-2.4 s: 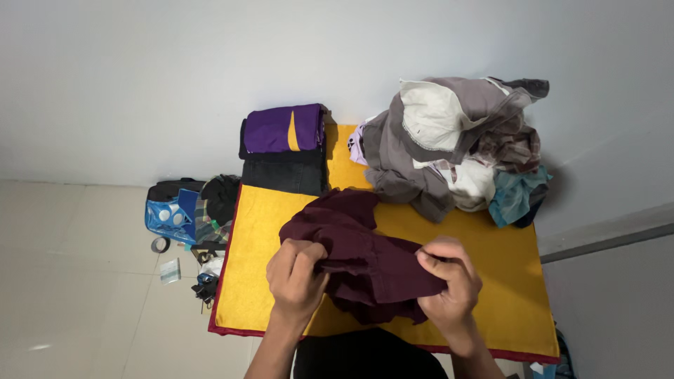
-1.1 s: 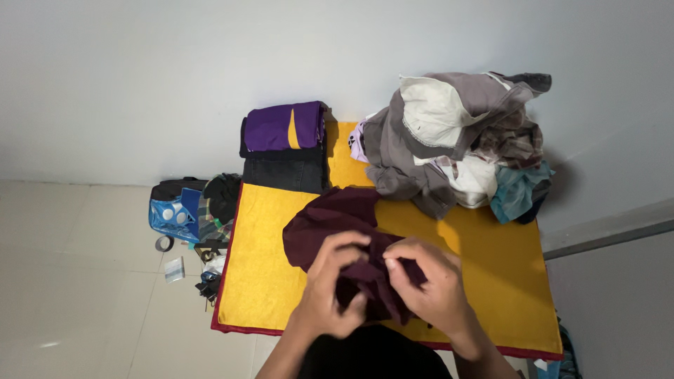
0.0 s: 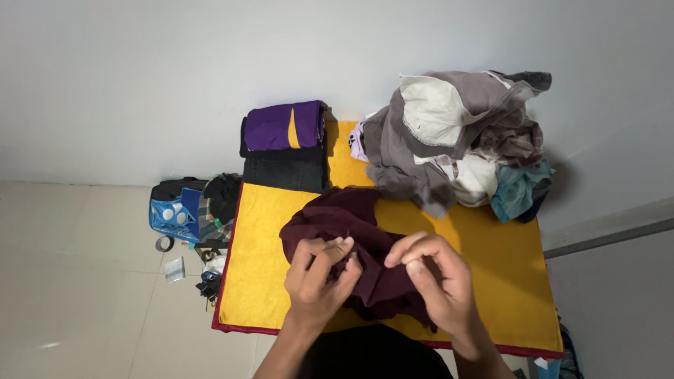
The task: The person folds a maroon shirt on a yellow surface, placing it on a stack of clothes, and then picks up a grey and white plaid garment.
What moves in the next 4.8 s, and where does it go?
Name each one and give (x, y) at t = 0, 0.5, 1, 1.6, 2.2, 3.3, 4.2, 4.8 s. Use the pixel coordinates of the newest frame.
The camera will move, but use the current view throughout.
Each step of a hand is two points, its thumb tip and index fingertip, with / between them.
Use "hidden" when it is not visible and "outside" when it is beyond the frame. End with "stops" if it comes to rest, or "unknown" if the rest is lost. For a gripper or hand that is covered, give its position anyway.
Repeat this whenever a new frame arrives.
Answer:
maroon shirt with orange embroidered collar: (363, 242) (358, 233) (368, 250) (395, 260) (366, 242) (389, 255) (392, 270) (371, 241)
left hand: (351, 253)/(346, 242) (365, 262)/(364, 249) (371, 265)/(354, 238) (292, 213)/(289, 202) (293, 209)/(312, 213) (347, 261)/(351, 259) (362, 261)/(358, 262) (347, 261)/(348, 256)
right hand: (412, 261)/(407, 263) (393, 256)/(395, 255) (391, 257)/(382, 251) (488, 235)/(464, 229) (445, 208)/(445, 202) (457, 218)/(415, 206) (445, 229)/(424, 229) (412, 226)/(412, 219)

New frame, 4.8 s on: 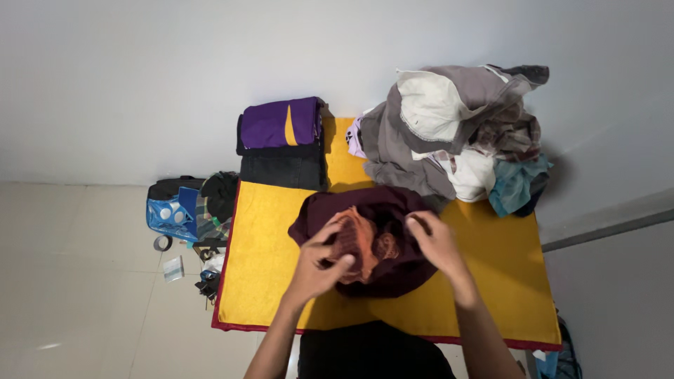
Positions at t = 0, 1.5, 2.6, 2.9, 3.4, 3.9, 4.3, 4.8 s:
maroon shirt with orange embroidered collar: (371, 240) (369, 262) (374, 252) (376, 252) (372, 259) (376, 260) (382, 251) (367, 246)
left hand: (347, 260)/(349, 255) (355, 262)/(355, 242) (344, 236)/(339, 231) (336, 248)/(335, 240) (307, 268)/(319, 250) (317, 262)/(329, 251) (352, 282)/(348, 274) (325, 252)/(305, 270)
right hand: (412, 224)/(412, 217) (390, 252)/(391, 247) (400, 248)/(408, 234) (434, 229)/(431, 218) (438, 227)/(432, 216) (441, 227)/(424, 230) (413, 203)/(401, 172) (404, 210)/(400, 208)

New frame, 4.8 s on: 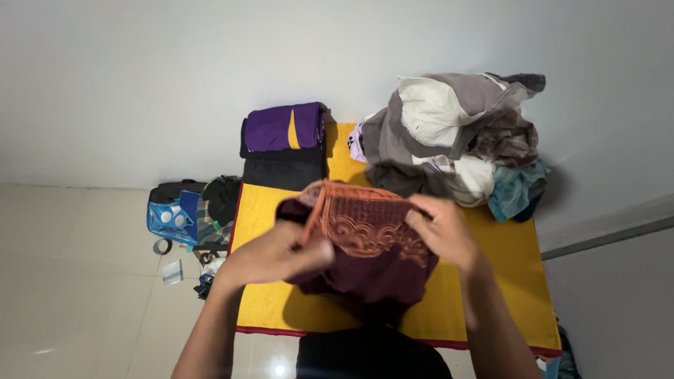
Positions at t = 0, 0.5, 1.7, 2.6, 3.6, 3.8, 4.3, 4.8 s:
maroon shirt with orange embroidered collar: (366, 247) (352, 253) (377, 260) (375, 271) (367, 265) (360, 268) (357, 265) (368, 250)
left hand: (325, 253)/(305, 271) (307, 229)/(323, 220) (272, 236)/(294, 236) (310, 275)/(314, 238) (293, 265)/(297, 231) (294, 263)/(298, 232) (292, 272)/(297, 236) (288, 246)/(292, 224)
right hand: (403, 213)/(399, 210) (377, 256)/(364, 255) (518, 223)/(516, 229) (448, 239)/(430, 252) (454, 237)/(448, 236) (424, 263)/(423, 265) (414, 265)/(408, 233) (493, 209)/(494, 193)

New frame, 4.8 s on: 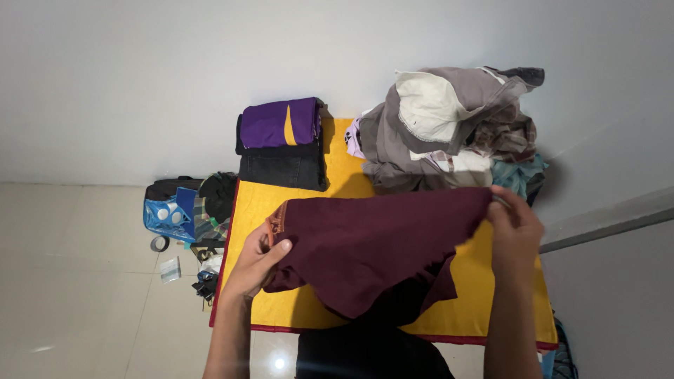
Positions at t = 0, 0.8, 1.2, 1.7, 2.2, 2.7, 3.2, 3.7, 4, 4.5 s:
maroon shirt with orange embroidered collar: (369, 247) (366, 253) (380, 243) (344, 250) (352, 253) (348, 259) (368, 243) (360, 246) (363, 239) (352, 239)
left hand: (288, 244)/(292, 222) (344, 266)/(348, 235) (356, 283)/(364, 255) (275, 226)/(303, 216) (325, 255)/(349, 245) (309, 254)/(333, 243) (267, 238)/(294, 227) (259, 239)/(284, 225) (254, 236)/(279, 222) (274, 246)/(281, 234)
right hand: (493, 205)/(495, 189) (382, 244)/(387, 235) (413, 186)/(411, 152) (395, 214)/(396, 203) (348, 270)/(338, 263) (361, 255)/(351, 239) (484, 216)/(489, 213) (468, 217)/(464, 217) (513, 207)/(495, 189) (458, 254)/(453, 212)

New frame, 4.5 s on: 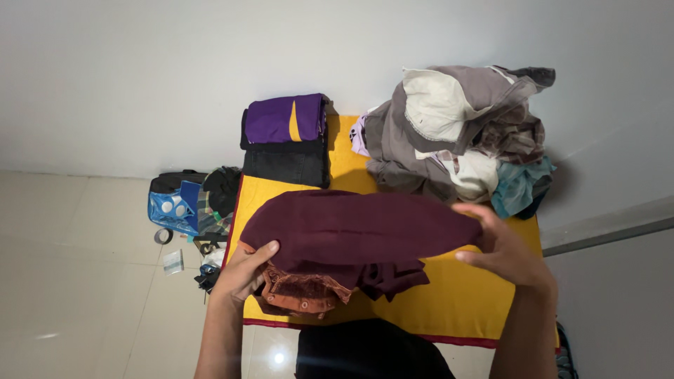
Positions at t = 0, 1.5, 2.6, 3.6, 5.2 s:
maroon shirt with orange embroidered collar: (353, 237) (298, 238) (329, 232) (333, 231) (299, 196)
left hand: (274, 243)/(282, 231) (190, 243)/(194, 234) (242, 267)/(226, 265) (228, 290)/(235, 286) outside/(15, 274)
right hand: (459, 255)/(455, 212) (360, 294)/(376, 267) (422, 236)/(433, 232) (437, 255)/(446, 248) (648, 168)/(618, 179)

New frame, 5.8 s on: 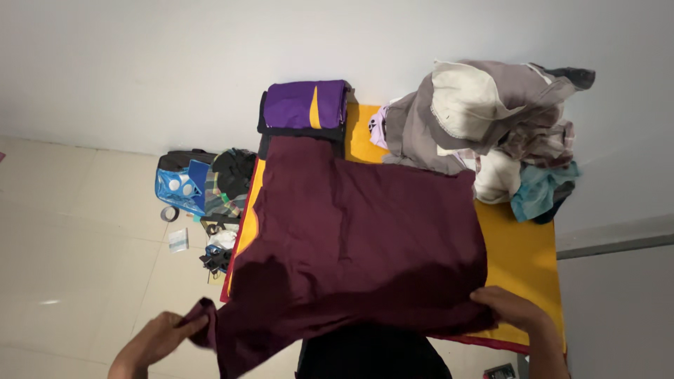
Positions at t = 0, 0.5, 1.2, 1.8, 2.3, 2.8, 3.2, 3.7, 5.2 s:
maroon shirt with orange embroidered collar: (348, 247) (347, 225) (358, 222) (383, 270) (370, 270) (367, 270) (371, 267) (351, 270) (385, 276)
left hand: (201, 316)/(182, 338) (198, 222)/(209, 209) (276, 174)/(276, 173) (296, 270)/(290, 272) (297, 268)/(293, 270) (293, 277)/(287, 286) (291, 281)/(289, 281) (290, 288)/(295, 276) (337, 211)/(333, 204)
right hand: (472, 289)/(478, 304) (497, 228)/(486, 223) (440, 221)/(448, 206) (447, 233)/(457, 224) (339, 221)/(338, 216) (335, 227)/(333, 218) (343, 213)/(342, 205) (299, 221)/(296, 214) (354, 213)/(344, 191)

